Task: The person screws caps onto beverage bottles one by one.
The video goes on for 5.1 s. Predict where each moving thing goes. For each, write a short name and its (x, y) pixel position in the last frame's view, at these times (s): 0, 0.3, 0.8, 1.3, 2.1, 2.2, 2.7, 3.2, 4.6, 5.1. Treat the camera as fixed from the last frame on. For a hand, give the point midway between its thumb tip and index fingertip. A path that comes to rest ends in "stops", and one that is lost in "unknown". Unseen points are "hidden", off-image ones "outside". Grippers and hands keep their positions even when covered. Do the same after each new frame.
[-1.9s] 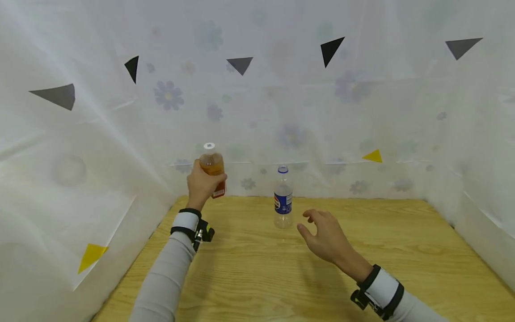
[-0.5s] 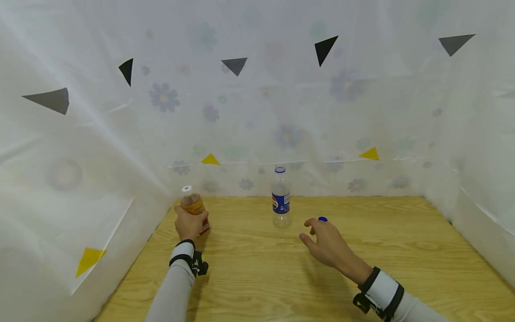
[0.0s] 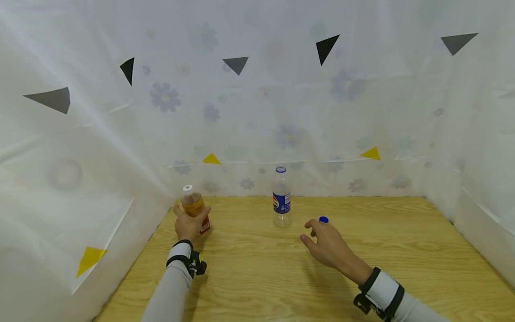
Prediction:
clear plastic bottle with blue label: (282, 199) (282, 199) (282, 199) (282, 199) (282, 199) (282, 199) (282, 199) (280, 196) (285, 216) (289, 217)
left hand: (195, 205) (190, 187) (219, 152) (259, 181) (280, 187) (282, 183) (282, 174) (284, 177) (296, 206) (300, 208)
right hand: (305, 233) (304, 235) (304, 235) (306, 237) (309, 241) (310, 242) (310, 242) stops

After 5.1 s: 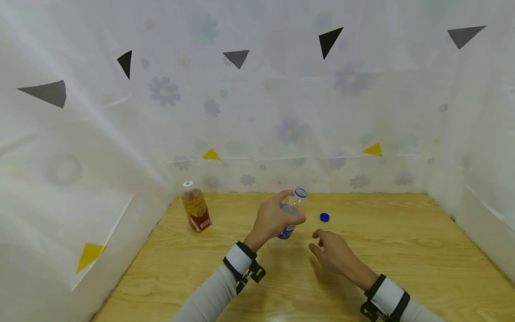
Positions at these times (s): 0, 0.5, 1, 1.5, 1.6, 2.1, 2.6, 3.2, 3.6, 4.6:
blue bottle cap: (324, 217) (324, 217) (324, 217) (324, 217) (324, 217) (322, 215) (324, 212) (327, 209) (322, 202) (306, 180)
right hand: (313, 242) (313, 219) (318, 185) (322, 208) (322, 212) (327, 217) (328, 209) (331, 210) (331, 223) (307, 181)

